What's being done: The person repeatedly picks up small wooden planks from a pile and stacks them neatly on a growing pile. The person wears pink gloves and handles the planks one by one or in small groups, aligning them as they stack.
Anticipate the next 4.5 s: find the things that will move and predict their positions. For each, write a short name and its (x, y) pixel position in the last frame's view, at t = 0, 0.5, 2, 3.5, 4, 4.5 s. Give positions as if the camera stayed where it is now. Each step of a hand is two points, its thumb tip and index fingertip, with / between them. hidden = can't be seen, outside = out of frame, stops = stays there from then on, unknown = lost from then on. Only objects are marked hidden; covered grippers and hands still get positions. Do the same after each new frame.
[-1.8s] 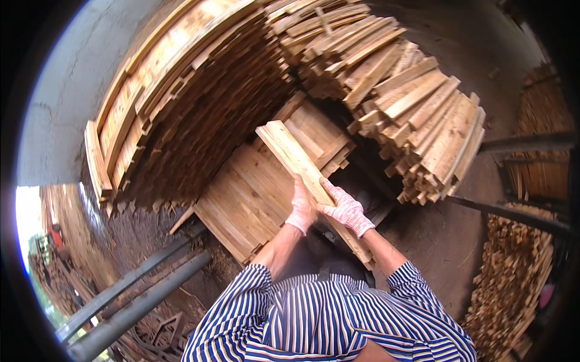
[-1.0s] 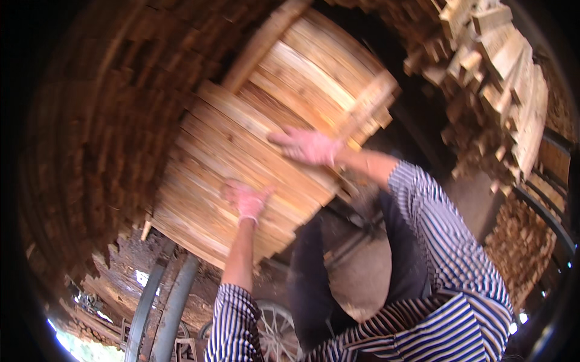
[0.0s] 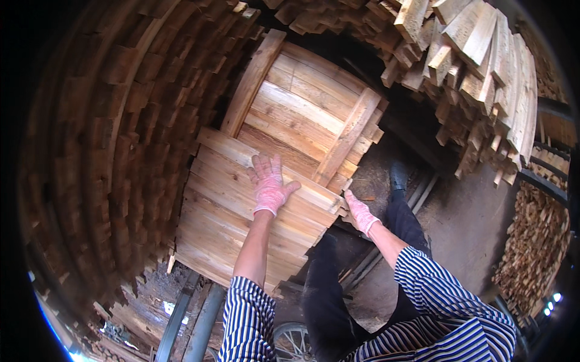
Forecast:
bundle of wooden planks: (270, 170) (293, 171) stops
bundle of wooden planks: hidden (479, 29) (497, 41) (524, 88) (523, 93) (493, 29)
left hand: (298, 184)/(275, 154) (311, 166)/(296, 138) (468, 32)/(451, 18) (543, 137)/(520, 116) (537, 127)/(494, 105) (510, 57)/(482, 49)
right hand: (346, 189)/(340, 191) (409, 181)/(419, 168) (504, 84)/(481, 79) (518, 149)/(507, 136) (516, 160)/(511, 139) (509, 214)/(507, 145)

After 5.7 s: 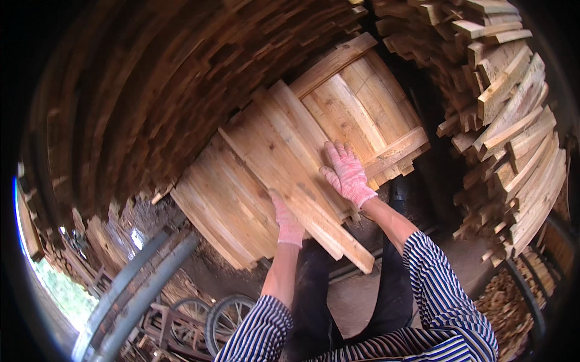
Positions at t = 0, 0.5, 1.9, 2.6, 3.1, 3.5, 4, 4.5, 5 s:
bundle of wooden planks: (295, 176) (305, 162) (333, 139) stops
pale wooden plank: hidden hidden (534, 167) (530, 184) (533, 226) hidden hidden hidden hidden
bundle of wooden planks: hidden hidden (512, 183) (512, 183) (512, 183) (512, 183) (512, 183) (512, 183) (506, 197)
left hand: (269, 190)/(292, 180) (328, 192)/(337, 187) (498, 188)/(488, 161) (511, 207)/(496, 224) (527, 243)/(516, 243) unknown
right hand: (321, 175)/(325, 147) (311, 186)/(319, 145) (504, 179)/(523, 182) (513, 220)/(520, 202) (480, 294)/(507, 280) (524, 304)/(516, 287) unknown

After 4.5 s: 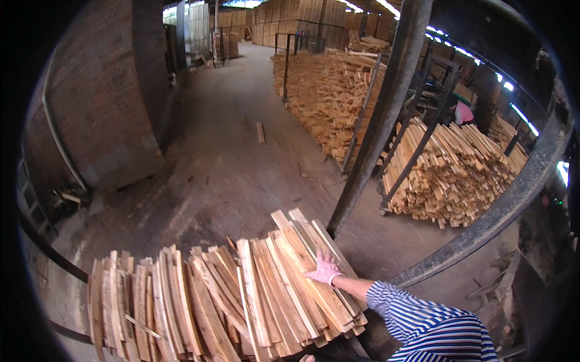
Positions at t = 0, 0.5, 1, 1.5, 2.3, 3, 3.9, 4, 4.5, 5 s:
bundle of wooden planks: (310, 271) (325, 276) (317, 278) (322, 289) (308, 337) outside outside outside outside outside
left hand: (320, 351)/(316, 347) (333, 329)/(331, 329) (338, 314)/(330, 319) (333, 317)/(328, 323) (332, 361)/(307, 355) outside outside outside outside outside
right hand: (303, 275)/(322, 248) (329, 279)/(335, 260) (322, 286)/(335, 265) (325, 295)/(323, 287) (320, 343)/(317, 339) outside outside outside outside outside

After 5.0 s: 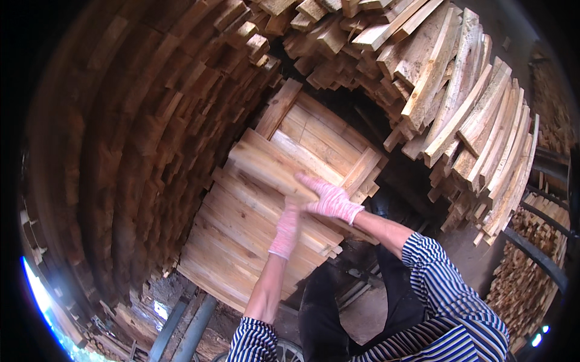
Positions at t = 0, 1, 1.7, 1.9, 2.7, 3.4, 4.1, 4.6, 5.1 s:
bundle of wooden planks: (292, 186) (331, 164) (331, 164) (331, 164) (331, 164) (331, 164) hidden hidden hidden
speckled wooden plank: (432, 68) (431, 51) (493, 128) (482, 165) (322, 152) stops
pale wooden plank: hidden (460, 59) (500, 50) (473, 65) (444, 101) (443, 71) (460, 96) (461, 94) (446, 163)
narrow wooden plank: hidden hidden hidden hidden hidden (443, 34) (444, 26) (499, 73) (465, 90)
left hand: (298, 194)/(286, 192) (403, 107)/(391, 110) (491, 229)/(477, 200) (462, 147)/(451, 155) (296, 196)/(269, 197) (431, 155)/(418, 149) (406, 92)/(403, 48) (478, 156)/(467, 102) (486, 140)/(444, 119)
right hand: (299, 209)/(298, 171) (412, 145)/(443, 124) (484, 209)/(476, 179) (480, 270)/(477, 226) (315, 162)/(315, 137) (444, 118)/(474, 109) (484, 130)/(470, 124) (489, 138)/(471, 118) (452, 205)/(460, 164)

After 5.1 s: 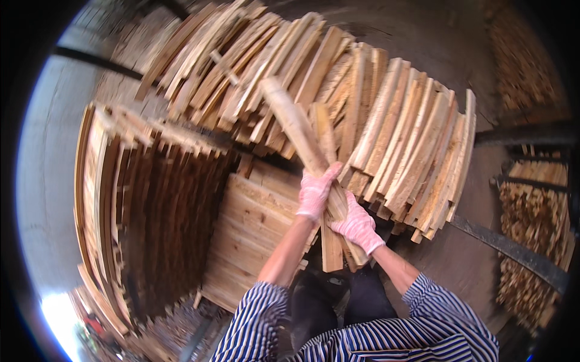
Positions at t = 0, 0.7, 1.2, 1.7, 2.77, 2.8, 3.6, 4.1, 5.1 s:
pale wooden plank: (338, 190) (297, 248) (280, 184) stops
narrow wooden plank: (305, 149) (276, 251) (267, 239) (271, 234) (221, 255) stops
thick wooden plank: (315, 77) (315, 77) (315, 77) (315, 77) (315, 77) (315, 77) (319, 84) (354, 105) (304, 220)
narrow brown wooden plank: hidden hidden hidden hidden hidden hidden (294, 94) (328, 110) (297, 230)
left hand: (340, 171)/(317, 165) (284, 257)/(290, 245) (271, 236)/(276, 232) (266, 226)/(276, 224) (256, 278)/(268, 275) (256, 275)/(268, 272) (279, 142)/(270, 150) (343, 170)/(330, 165) (286, 216)/(302, 211)
right hand: (326, 221)/(346, 188) (297, 265)/(297, 265) (287, 205)/(299, 186) (286, 193)/(289, 177) (241, 247)/(237, 234) (250, 241)/(246, 226) (302, 117)/(327, 98) (346, 133)/(354, 127) (327, 263)/(332, 230)

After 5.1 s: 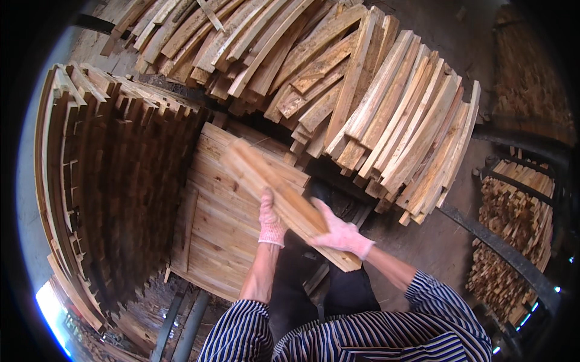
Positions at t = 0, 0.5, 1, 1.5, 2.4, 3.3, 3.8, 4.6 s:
thick wooden plank: (285, 192) (252, 150) (250, 134) (249, 130) (255, 137) (259, 140) stops
narrow brown wooden plank: (276, 204) (247, 207) (242, 206) (242, 208) (245, 206) (257, 203) (307, 236) (289, 250)
left hand: (265, 187)/(283, 181) (226, 190)/(237, 185) (230, 193)/(240, 187) (230, 195)/(241, 188) (230, 196)/(241, 189) (256, 186)/(256, 189) (310, 259)/(294, 247) (269, 297)/(262, 292)
right hand: (310, 243)/(317, 204) (255, 167)/(254, 145) (257, 145)/(252, 126) (259, 142)/(256, 118) (249, 139)/(261, 129) (259, 226)/(261, 202) (296, 244)/(297, 244) (279, 257)/(281, 255)

